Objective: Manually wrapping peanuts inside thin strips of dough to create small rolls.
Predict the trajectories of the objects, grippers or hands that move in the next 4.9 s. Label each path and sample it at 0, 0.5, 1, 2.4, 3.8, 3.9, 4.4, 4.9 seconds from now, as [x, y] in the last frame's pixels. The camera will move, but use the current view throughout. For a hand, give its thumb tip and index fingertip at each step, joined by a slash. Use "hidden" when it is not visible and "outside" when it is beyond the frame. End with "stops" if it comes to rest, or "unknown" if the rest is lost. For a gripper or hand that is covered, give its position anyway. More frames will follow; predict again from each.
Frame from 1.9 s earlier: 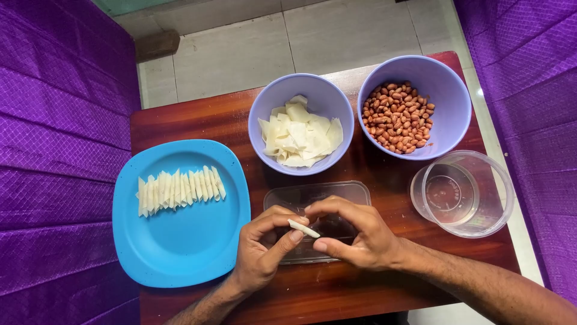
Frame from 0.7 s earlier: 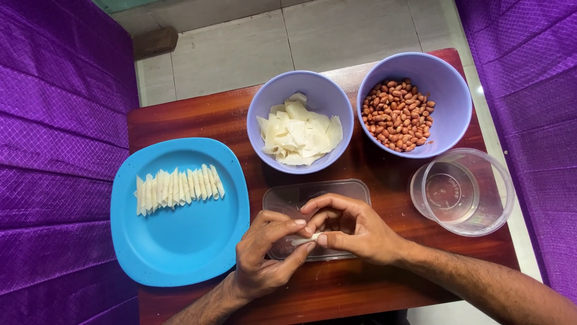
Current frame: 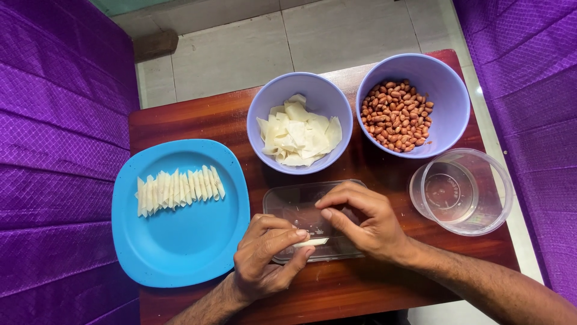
small white dough roll: [311, 242] [308, 232] [317, 235] [322, 224] [322, 227] [321, 229] [318, 231] [312, 241]
left hand: [312, 244]/[302, 234] [308, 237]/[299, 228] [315, 240]/[308, 232] [306, 235]/[297, 219] [308, 235]/[292, 224] [309, 235]/[297, 225] [313, 237]/[300, 224] [311, 242]/[304, 238]
right hand: [325, 213]/[319, 206] [317, 229]/[308, 204] [315, 245]/[307, 201] [320, 232]/[322, 195] [321, 234]/[320, 195] [319, 238]/[318, 196] [318, 239]/[316, 194] [322, 230]/[314, 195]

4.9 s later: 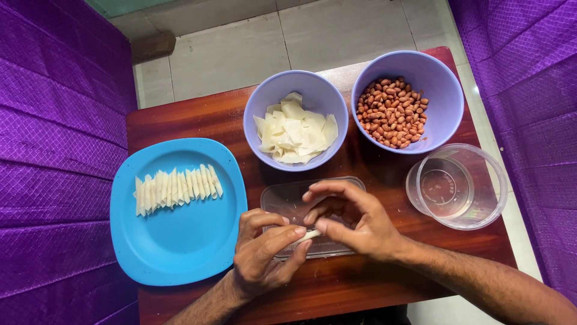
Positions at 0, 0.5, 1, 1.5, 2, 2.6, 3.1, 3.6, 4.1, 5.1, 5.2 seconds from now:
small white dough roll: [308, 236] [302, 231] [302, 229] [302, 228] [304, 228] [307, 233] [311, 227] [306, 232] [309, 224] [302, 231] [302, 230]
left hand: [307, 237]/[300, 232] [303, 233]/[291, 224] [301, 229]/[288, 221] [303, 231]/[290, 223] [305, 232]/[294, 224] [307, 236]/[297, 228] [307, 234]/[299, 229] [309, 234]/[295, 222] [305, 231]/[303, 228] [305, 230]/[290, 236] [304, 230]/[291, 236]
right hand: [318, 225]/[311, 191] [317, 232]/[314, 198] [320, 225]/[316, 194] [318, 226]/[315, 197] [319, 230]/[311, 196] [309, 246]/[301, 206] [311, 242]/[302, 206] [311, 235]/[303, 206] [311, 232]/[301, 218] [309, 236]/[313, 229] [310, 234]/[311, 229]

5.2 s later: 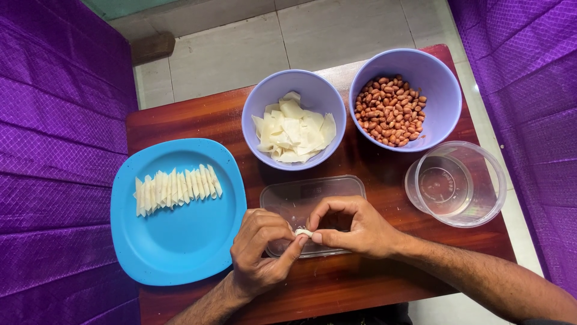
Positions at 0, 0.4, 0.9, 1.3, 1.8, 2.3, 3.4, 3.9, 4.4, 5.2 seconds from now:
small white dough roll: [303, 232] [305, 232] [306, 237] [310, 238] [307, 236] [308, 243] [164, 200] [166, 193] [163, 185] hidden
left hand: [306, 232]/[292, 238] [312, 237]/[294, 237] [312, 237]/[300, 239] [316, 242]/[301, 233] [311, 237]/[302, 238] [307, 247]/[298, 249] [160, 214]/[149, 208] [168, 208]/[158, 205] [179, 209]/[162, 197] [212, 228]/[180, 177]
right hand: [312, 237]/[312, 231] [312, 242]/[313, 231] [310, 243]/[312, 233] [311, 247]/[315, 233] [313, 239]/[311, 231] [313, 241]/[315, 234] [183, 189]/[182, 184] [183, 186]/[176, 182] [179, 181]/[179, 169] [336, 94]/[330, 88]

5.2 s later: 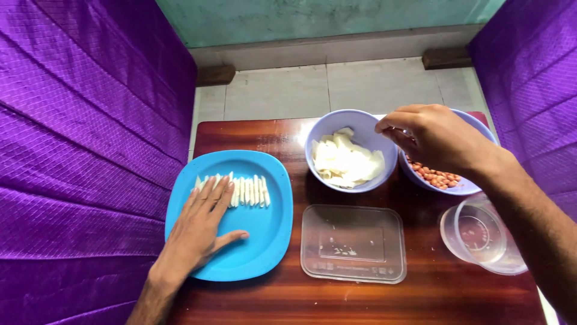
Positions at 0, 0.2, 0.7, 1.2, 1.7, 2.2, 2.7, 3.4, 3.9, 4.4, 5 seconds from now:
thin square dough strip: hidden hidden hidden [362, 127] [363, 149] [357, 138] [357, 143] [341, 150] [348, 143] [352, 148] [347, 145]
left hand: [246, 236]/[232, 183] [243, 234]/[234, 183] [298, 199]/[302, 175] [343, 162]/[345, 124] [355, 157]/[349, 125] [355, 162]/[357, 140] [350, 136]/[346, 127] [341, 144]/[336, 126] [336, 149]/[333, 138] [338, 153]/[340, 127] [347, 155]/[344, 123]
right hand: [385, 136]/[379, 130] [376, 160]/[366, 147] [350, 166]/[339, 154] [357, 144]/[352, 129] [343, 130]/[339, 121] [349, 108]/[339, 108] [359, 127]/[345, 125] [355, 176]/[351, 155] [360, 141]/[352, 131] [363, 137]/[344, 127] [365, 148]/[341, 105]

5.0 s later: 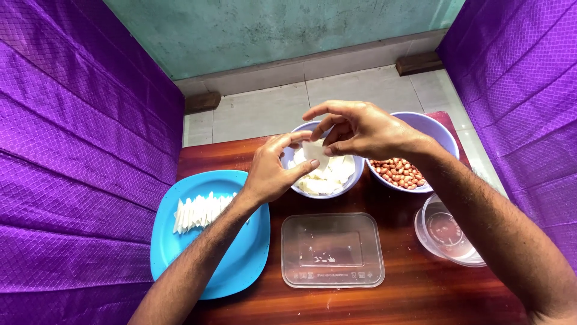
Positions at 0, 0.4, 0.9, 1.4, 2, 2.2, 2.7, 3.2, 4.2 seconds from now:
thin square dough strip: [315, 153] [311, 154] [306, 148] [310, 148] [311, 161] [310, 162] [315, 165] [314, 175] [326, 253]
left hand: [316, 163]/[311, 133] [310, 156]/[307, 153] [308, 157]/[306, 145] [306, 160]/[305, 150] [309, 167]/[302, 143] [309, 168]/[300, 142] [313, 175]/[305, 156] [312, 179]/[309, 169] [321, 247]/[332, 236]
right hand: [330, 154]/[303, 117] [320, 148]/[303, 128] [317, 147]/[314, 146] [321, 153]/[316, 145] [316, 164]/[313, 149] [316, 164]/[310, 137] [317, 162]/[318, 148] [317, 175]/[317, 147] [331, 262]/[346, 261]

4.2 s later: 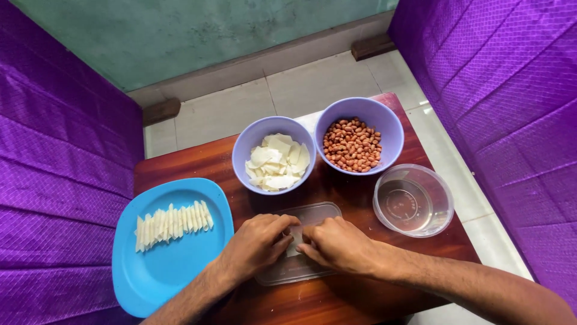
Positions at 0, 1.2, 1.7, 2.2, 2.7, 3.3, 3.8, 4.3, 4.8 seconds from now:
left hand: [287, 237]/[296, 224] [317, 214]/[319, 215] [328, 129]/[332, 128] [327, 126]/[325, 127] [328, 133]/[328, 134] [328, 129]/[324, 127] [324, 130]/[319, 130] [332, 128]/[327, 129] [343, 136]/[339, 127]
right hand: [300, 249]/[315, 246] [356, 149]/[345, 144] [356, 139]/[346, 139] [353, 140]/[347, 141] [357, 138]/[347, 139] [352, 135]/[344, 133] [341, 146]/[336, 143] [355, 133]/[351, 136] [351, 130]/[352, 133]

